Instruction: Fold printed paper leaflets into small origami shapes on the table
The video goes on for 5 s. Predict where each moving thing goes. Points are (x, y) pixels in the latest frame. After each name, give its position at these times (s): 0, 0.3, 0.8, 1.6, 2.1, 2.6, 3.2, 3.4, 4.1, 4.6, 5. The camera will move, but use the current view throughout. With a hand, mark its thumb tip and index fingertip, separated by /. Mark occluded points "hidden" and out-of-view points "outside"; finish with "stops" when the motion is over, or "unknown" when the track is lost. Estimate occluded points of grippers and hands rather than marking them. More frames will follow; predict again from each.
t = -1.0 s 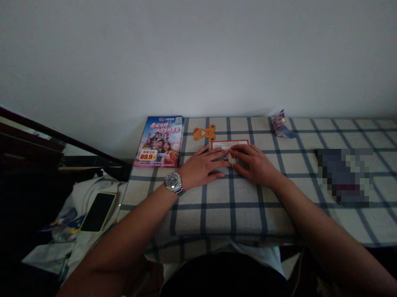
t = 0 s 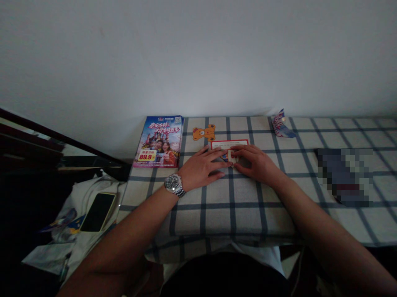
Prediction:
left hand: (223, 175)/(232, 164) (224, 175)/(232, 164) (224, 175)/(232, 164) (222, 174)/(232, 164) (222, 174)/(231, 164) (221, 169)/(232, 164) (215, 164)/(226, 159) (212, 161)/(224, 157) (205, 155)/(215, 151) (208, 155)/(215, 150) (219, 169)/(227, 159)
right hand: (236, 165)/(232, 158) (235, 165)/(232, 159) (232, 165)/(228, 152) stops

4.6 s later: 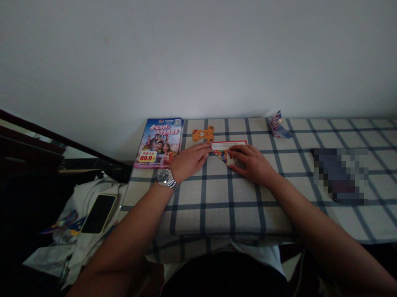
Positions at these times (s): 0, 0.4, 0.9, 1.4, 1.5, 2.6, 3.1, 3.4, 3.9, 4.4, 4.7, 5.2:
partly folded printed paper leaflet: (228, 153) (228, 152) (222, 148) (221, 157) (223, 158) (227, 161) stops
left hand: (207, 156)/(214, 151) (218, 169)/(226, 159) (222, 169)/(226, 158) (223, 172)/(229, 159) (224, 173)/(229, 158) (228, 175)/(232, 159) stops
right hand: (231, 165)/(225, 154) (234, 165)/(226, 153) (234, 163)/(226, 152) (234, 161)/(229, 154) (236, 157)/(232, 152) (237, 147)/(237, 148) (236, 145)/(236, 147) (235, 145)/(236, 147) (235, 151)/(236, 150) (238, 163)/(232, 153) (238, 168)/(232, 155) (239, 168)/(233, 153)

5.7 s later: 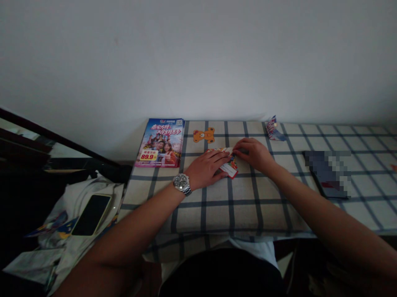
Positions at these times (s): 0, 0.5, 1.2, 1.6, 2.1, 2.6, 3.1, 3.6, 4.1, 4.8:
left hand: (228, 175)/(232, 160) (229, 175)/(232, 159) (228, 174)/(232, 159) (228, 175)/(232, 160) (227, 174)/(232, 159) (225, 169)/(227, 153) (220, 170)/(224, 157) (220, 165)/(224, 159) (221, 166)/(224, 161) (219, 159)/(221, 157)
right hand: (234, 151)/(234, 152) (234, 147)/(234, 148) (235, 163)/(232, 151) (237, 171)/(230, 151) (238, 167)/(232, 152) (233, 162)/(227, 156) (228, 168)/(223, 159) (229, 169)/(223, 160) (230, 164)/(226, 162) (229, 163)/(224, 160)

